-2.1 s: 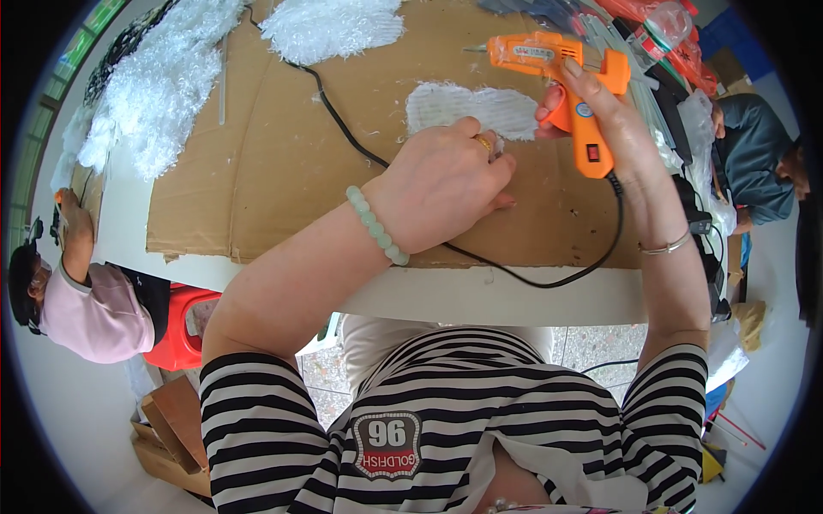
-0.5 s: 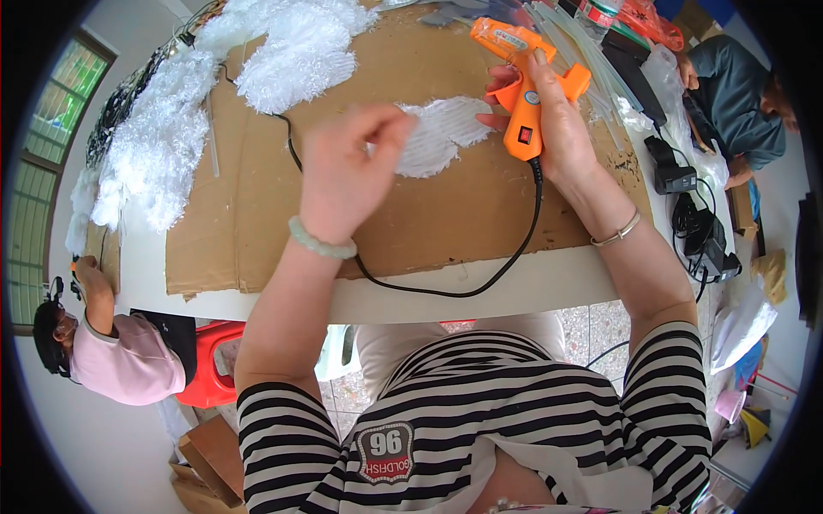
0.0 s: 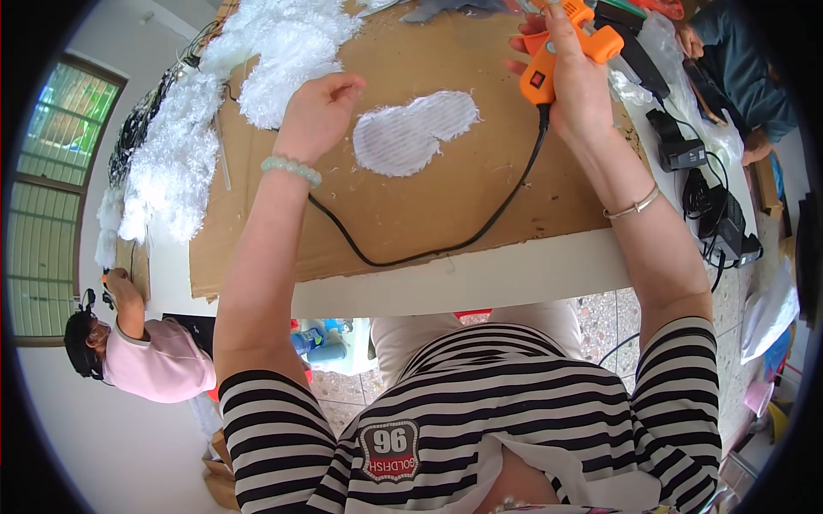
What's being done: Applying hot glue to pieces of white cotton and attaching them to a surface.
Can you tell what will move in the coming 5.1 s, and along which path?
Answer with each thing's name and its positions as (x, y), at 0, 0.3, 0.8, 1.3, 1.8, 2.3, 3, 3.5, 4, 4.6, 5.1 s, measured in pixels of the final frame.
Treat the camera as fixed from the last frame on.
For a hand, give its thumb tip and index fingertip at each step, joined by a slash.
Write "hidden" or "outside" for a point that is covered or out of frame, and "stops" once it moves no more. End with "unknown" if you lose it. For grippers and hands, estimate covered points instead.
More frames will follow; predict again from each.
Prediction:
orange hot glue gun: (566, 28) (579, 28) (574, 32) (549, 72) (527, 62) (504, 58) (481, 63) (486, 65) (484, 70) (483, 69) (445, 84)
white fluffy fabric piece: (413, 131) (413, 131) (413, 131) (413, 131) (413, 131) (440, 131) (450, 121) (417, 136) (422, 137) (423, 135) (413, 140)
left hand: (353, 88)/(356, 84) (371, 79)/(373, 76) (208, 88)/(201, 86) (420, 87)/(409, 84) (422, 96)/(415, 97) (426, 113)/(432, 114) (439, 133)/(438, 122) (362, 111)/(377, 101) (376, 126)/(399, 120) (388, 144)/(407, 126) (389, 160)/(403, 139)
right hand: (553, 5)/(533, 10) outside/(562, 8) (560, 4)/(544, 11) (536, 56)/(516, 69) (521, 42)/(494, 53) (495, 42)/(476, 49) (472, 45)/(453, 54) (474, 50)/(457, 59) (472, 54)/(457, 65) (471, 53)/(455, 64) (429, 65)/(414, 80)

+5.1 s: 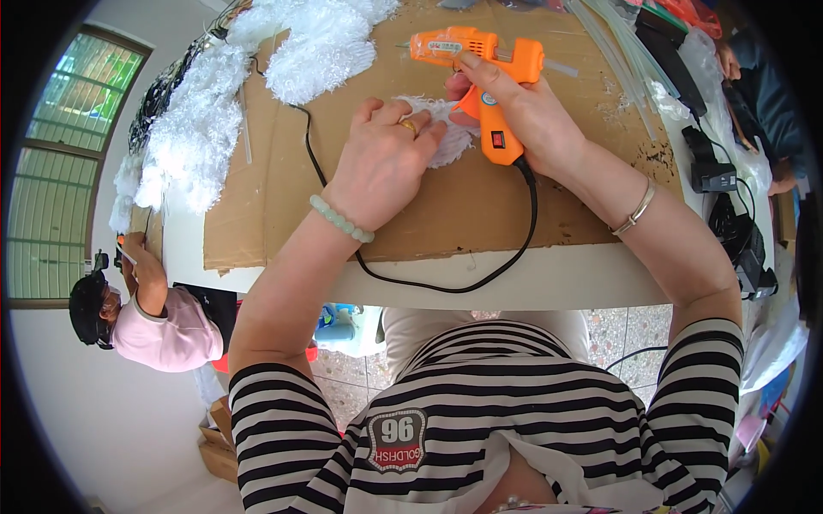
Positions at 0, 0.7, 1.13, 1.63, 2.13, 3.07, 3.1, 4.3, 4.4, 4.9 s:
orange hot glue gun: (485, 75) (467, 63) (467, 62) (463, 61) (459, 68) (488, 122) (487, 123) (476, 113) stops
white fluffy fabric piece: (446, 128) (431, 127) (438, 127) (444, 135) (437, 135) (445, 137) (443, 138) (435, 142) stops
left hand: (419, 147)/(435, 126) (381, 99)/(393, 93) (385, 115)/(406, 104) (393, 123)/(416, 113) (386, 129)/(383, 121) (391, 115)/(397, 113) (390, 113)/(396, 110) stops
right hand: (470, 53)/(452, 67) (454, 47)/(439, 59) (452, 46)/(440, 59) (448, 42)/(434, 53) (438, 58)/(428, 70) (467, 132)/(474, 134) (467, 131)/(474, 132) (453, 132)/(465, 128) (455, 133)/(467, 129) (457, 141)/(473, 139)

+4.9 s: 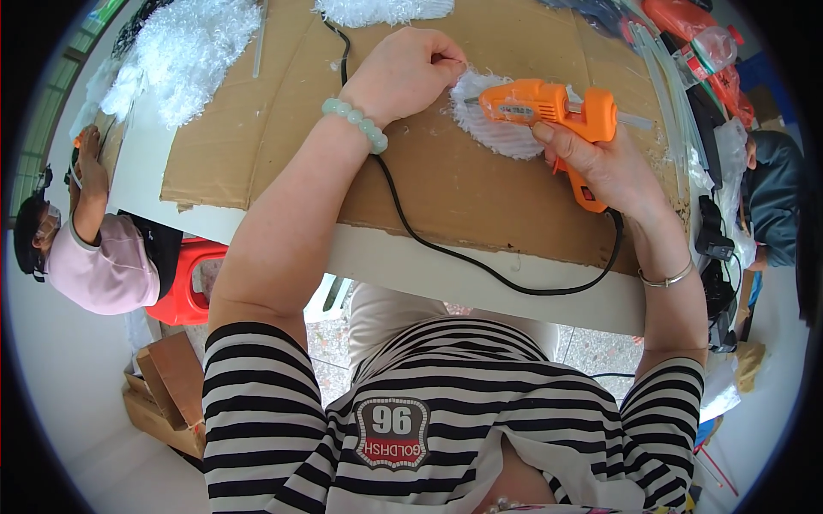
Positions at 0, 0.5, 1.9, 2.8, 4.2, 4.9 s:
orange hot glue gun: (561, 118) (566, 113) (605, 120) (602, 95) (592, 93) (619, 146)
white fluffy fabric piece: (502, 125) (504, 119) (520, 115) (519, 110) (529, 116) (511, 113)
left hand: (453, 67)/(455, 68) (454, 67)/(452, 69) (416, 53)/(423, 49) (443, 76)/(441, 69) (469, 85)/(471, 82) (461, 54)/(475, 50)
right hand: (537, 131)/(540, 135) (543, 123)/(549, 130) (591, 108)/(577, 125) (604, 76)/(572, 78) (596, 74)/(562, 76) (598, 142)/(583, 144)

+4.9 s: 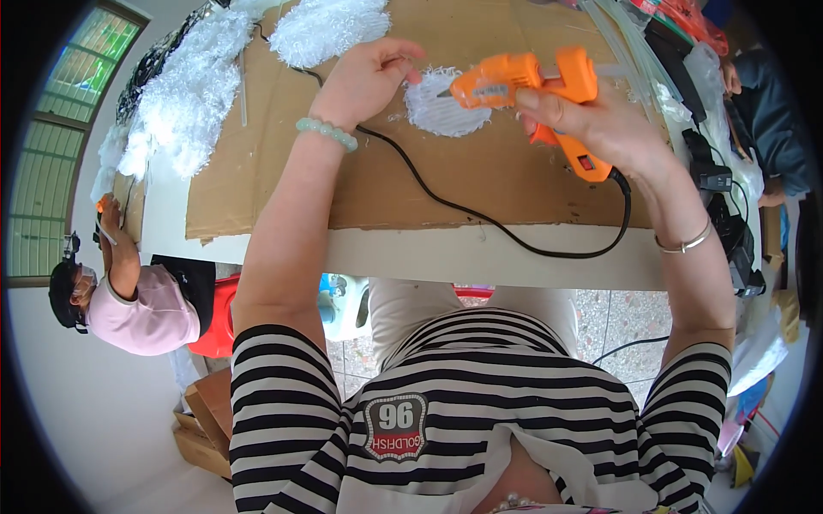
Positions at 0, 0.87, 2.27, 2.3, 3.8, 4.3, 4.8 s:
orange hot glue gun: (545, 98) (514, 106) (532, 107) (532, 107) (569, 96) stops
right hand: (515, 99)/(515, 108) (490, 122)/(500, 126) (505, 130)/(517, 122) (504, 130)/(516, 122) (547, 115)/(557, 103) (546, 124)/(553, 109) (543, 116)/(554, 104)

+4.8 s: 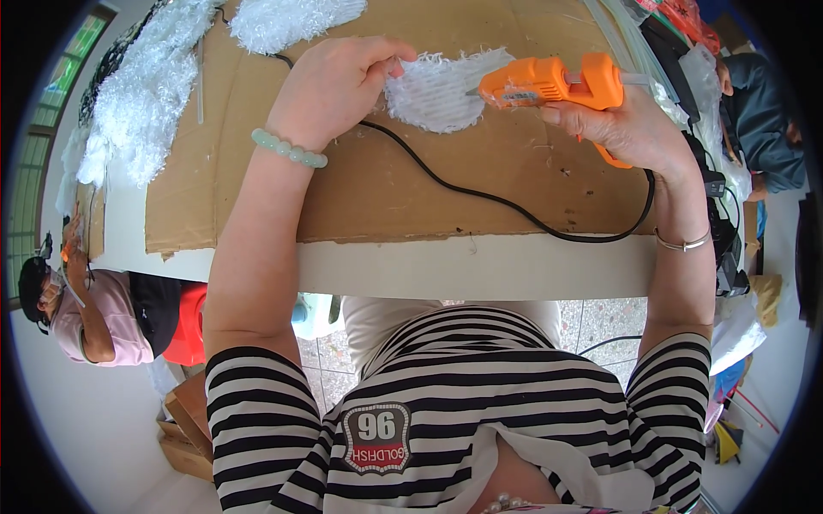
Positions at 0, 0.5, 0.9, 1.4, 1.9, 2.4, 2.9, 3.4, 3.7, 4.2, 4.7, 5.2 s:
orange hot glue gun: (568, 94) (573, 101) (559, 108) (533, 110) (581, 85) (571, 76) (546, 64) (526, 59) (531, 61) stops
white fluffy fabric piece: (448, 89) (448, 90) (447, 90) (447, 85) (450, 91) (455, 91) (468, 82) (452, 80) (461, 79) (450, 86) (447, 81) (454, 85)
right hand: (544, 116)/(552, 100) (550, 129)/(557, 109) (536, 139)/(542, 116) (507, 143)/(517, 121) (558, 85)/(550, 100) (557, 59)/(537, 83) (525, 53)/(504, 60) (505, 40)/(482, 45) (511, 39)/(488, 56) (509, 44)/(483, 54) (504, 46)/(482, 55) (503, 51)/(479, 62)

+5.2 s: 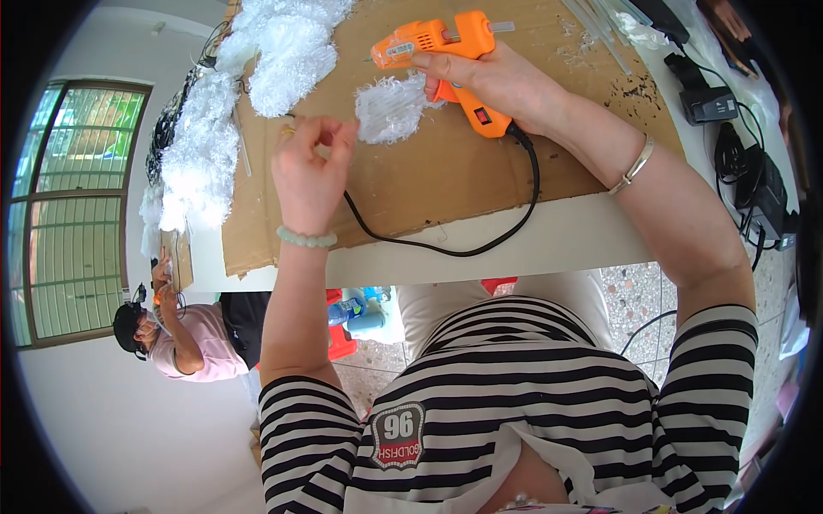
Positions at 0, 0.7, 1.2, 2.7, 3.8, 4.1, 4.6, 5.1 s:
orange hot glue gun: (450, 62) (449, 63) (449, 64) (451, 62) (467, 35) outside (489, 22) (480, 16)
white fluffy fabric piece: (396, 105) (396, 106) (395, 103) (397, 104) (394, 104) (420, 87) stops
left hand: (351, 132)/(340, 130) (369, 116)/(366, 114) (393, 135)/(394, 126) (364, 115)/(364, 110) (334, 82)/(342, 79) (381, 68)/(390, 66) (413, 84)/(409, 76) (397, 84)/(401, 80)
right hand: (411, 64)/(416, 76) (413, 64)/(418, 79) (413, 63)/(414, 73) (414, 63)/(422, 80) (445, 22)/(434, 44) outside (463, 29)/(461, 32) (452, 42)/(452, 38)

